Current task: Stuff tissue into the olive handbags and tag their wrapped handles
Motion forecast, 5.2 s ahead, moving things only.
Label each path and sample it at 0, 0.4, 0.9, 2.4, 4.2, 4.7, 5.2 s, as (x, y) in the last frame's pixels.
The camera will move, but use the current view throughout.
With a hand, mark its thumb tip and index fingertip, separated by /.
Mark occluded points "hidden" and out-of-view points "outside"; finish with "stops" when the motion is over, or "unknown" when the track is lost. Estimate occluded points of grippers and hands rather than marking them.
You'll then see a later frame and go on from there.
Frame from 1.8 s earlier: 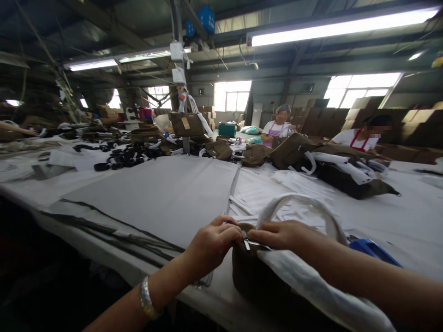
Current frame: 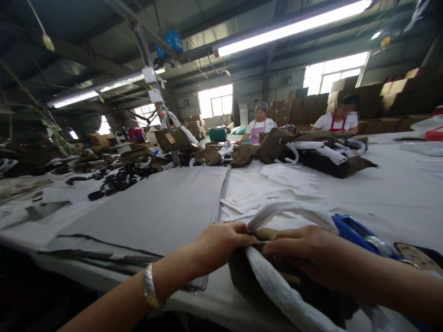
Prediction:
olive handbag with wrapped handles: (282, 281) (282, 281) (277, 272) (296, 288) hidden hidden (255, 238)
left hand: (246, 246)/(258, 244) (240, 238)/(245, 238) (210, 225)/(219, 229) (269, 231)/(253, 214) unknown
right hand: (282, 255)/(265, 263) (296, 281)/(257, 258) unknown

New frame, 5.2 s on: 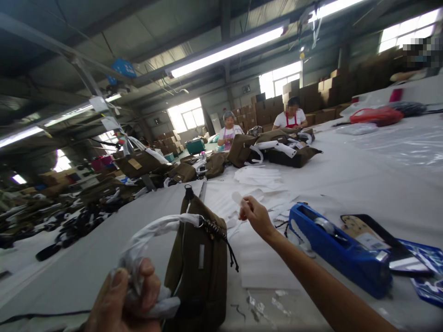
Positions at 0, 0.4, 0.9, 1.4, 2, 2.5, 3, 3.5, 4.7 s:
olive handbag with wrapped handles: (197, 263) (235, 271) (242, 287) (236, 303) (239, 301) (233, 305) (232, 306) (230, 276) (231, 245)
white serrated tag strip: (239, 200) (237, 264) (228, 255) (276, 274) (234, 238) (235, 250) (212, 278) hidden hidden
left hand: (135, 263)/(140, 278) (200, 246)/(223, 268) (219, 234)/(224, 242) (228, 227)/(230, 224) (224, 232)/(228, 223) (224, 256)/(222, 230) (203, 228)/(192, 215) (214, 213)/(214, 205) (220, 197)/(217, 182)
right hand: (241, 203)/(238, 207) (238, 258)/(240, 273) (236, 273)/(236, 281) (267, 271)/(254, 248) (237, 249)/(237, 249) (230, 260)/(228, 261) (244, 256)/(230, 262) (265, 270)/(249, 266) (288, 285)/(275, 273)

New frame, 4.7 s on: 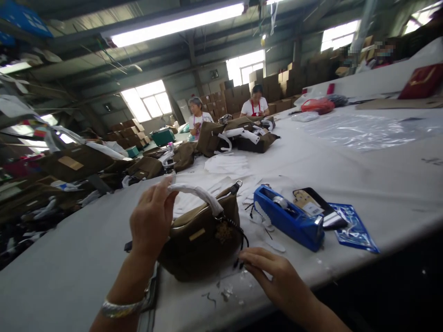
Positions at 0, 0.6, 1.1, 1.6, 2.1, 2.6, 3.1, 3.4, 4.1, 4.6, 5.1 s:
olive handbag with wrapped handles: (197, 240) (191, 243) (191, 243) (191, 243) (191, 243) (191, 243) (191, 243) (199, 241) (197, 248) (183, 251) (196, 263)
gold charm with black cord: (224, 231) (224, 231) (224, 231) (224, 231) (224, 231) (224, 231) (223, 232) (226, 235) (224, 221) (234, 218) (230, 275)
left hand: (178, 192)/(173, 176) (232, 264)/(235, 252) (242, 280)/(248, 270) (254, 261)/(257, 239) (243, 288)/(249, 293) (237, 264)/(239, 258) (220, 234)/(211, 221) (206, 217)/(209, 210) (207, 202)/(218, 196) (221, 209)/(210, 193) (212, 224)/(205, 213)
right hand: (250, 265)/(238, 257) (270, 237)/(267, 232) (264, 233)/(263, 233) (258, 249)/(251, 248) (295, 252)/(294, 253) (259, 258)/(254, 259) (239, 237)/(235, 238) (241, 245)/(238, 248) (217, 206)/(218, 209) (245, 214)/(244, 212) (238, 282)/(237, 284)

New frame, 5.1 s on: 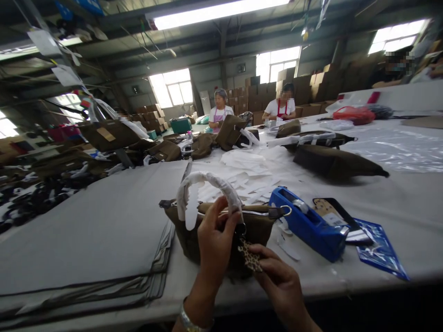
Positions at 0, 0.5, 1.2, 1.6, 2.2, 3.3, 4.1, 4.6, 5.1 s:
olive handbag with wrapped handles: (221, 240) (211, 245) stops
gold charm with black cord: (251, 258) (244, 266) (242, 259) (245, 257) (247, 255) (245, 252) (238, 255) (245, 263) (245, 263)
left hand: (238, 210)/(231, 198) (235, 253)/(236, 249) (242, 251)/(239, 248) (236, 250)/(239, 243) (245, 251)/(251, 250) (249, 253)/(251, 248) (238, 245)/(244, 242) (210, 237)/(218, 243) (224, 242)/(234, 240)
right hand: (255, 269)/(254, 270) (265, 275)/(261, 277) (267, 251)/(261, 246) (259, 245)/(253, 240) (252, 250)/(246, 243) (257, 242)/(255, 244) (251, 243)/(244, 241) unknown

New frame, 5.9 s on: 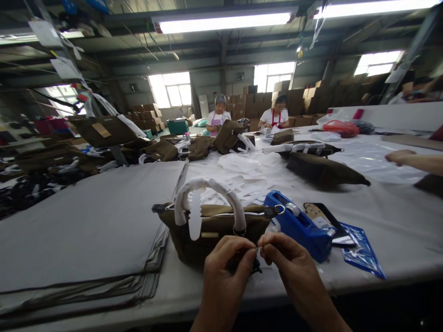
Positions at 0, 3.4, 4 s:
white foam wrapping sheet: hidden (368, 305) (286, 307)
gold charm with black cord: (253, 261) (234, 246) (235, 258)
left hand: (253, 250)/(256, 255) (247, 251)/(250, 256) (241, 257)/(241, 243)
right hand: (261, 247)/(262, 247) (321, 269)/(309, 267) (306, 275)/(298, 259)

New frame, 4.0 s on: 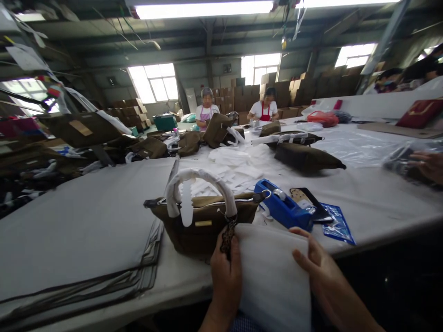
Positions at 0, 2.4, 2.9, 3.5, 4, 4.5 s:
white foam wrapping sheet: (273, 275) (265, 263) (282, 285) (235, 254) (235, 257) (245, 267)
gold charm with black cord: (228, 240) (219, 237) (230, 242) (233, 242) (235, 246) (233, 242)
left hand: (233, 239)/(233, 228) (232, 235)/(231, 237) (225, 237)/(228, 235) (235, 244)/(242, 254) (195, 251)/(195, 244) (232, 242)/(231, 234)
right hand: (290, 246)/(283, 235) (314, 254)/(286, 243) (283, 257)/(274, 254) (243, 230)/(240, 247) (236, 236)/(230, 227) (240, 238)/(234, 233)

